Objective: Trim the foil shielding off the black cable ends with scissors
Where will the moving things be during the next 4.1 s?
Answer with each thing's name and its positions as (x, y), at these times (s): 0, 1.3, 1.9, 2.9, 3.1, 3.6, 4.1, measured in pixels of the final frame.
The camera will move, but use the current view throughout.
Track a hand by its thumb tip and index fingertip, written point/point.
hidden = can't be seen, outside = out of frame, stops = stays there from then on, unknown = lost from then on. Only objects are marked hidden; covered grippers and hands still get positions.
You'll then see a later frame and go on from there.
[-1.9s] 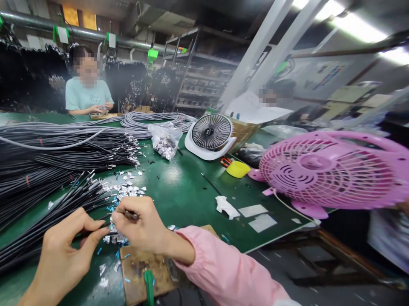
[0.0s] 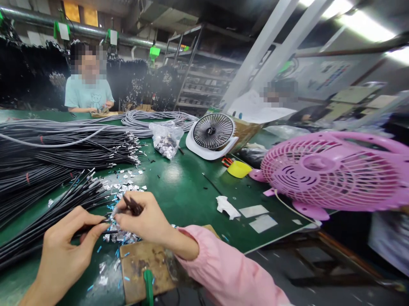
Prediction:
small black snip scissors: (133, 206) (130, 204) (133, 213) (134, 215) (134, 214) (133, 218) (131, 218)
black cable with foil-shielded end: (84, 229) (82, 233) (77, 230) (78, 233) (78, 232) (72, 229) (74, 233)
left hand: (105, 220)/(105, 225) (100, 220)/(105, 224) (98, 221)/(97, 215) (99, 219)/(103, 213) (99, 218)/(103, 211) (96, 212)/(93, 233) (100, 219)/(92, 245)
right hand: (115, 217)/(115, 221) (111, 212)/(109, 221) (112, 210)/(107, 221) (110, 213)/(108, 231) (109, 211)/(106, 230) (111, 209)/(110, 227) (105, 220)/(108, 227)

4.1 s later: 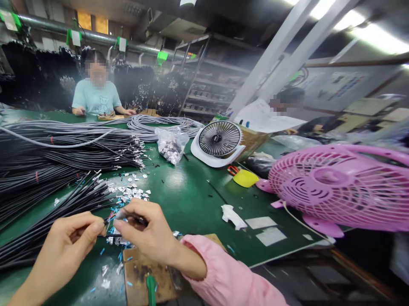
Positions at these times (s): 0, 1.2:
small black snip scissors: (137, 221) (144, 206)
black cable with foil-shielded end: (82, 232) (93, 234)
left hand: (108, 220)/(98, 245) (118, 226)/(107, 242)
right hand: (112, 221)/(114, 229) (118, 216)/(123, 230)

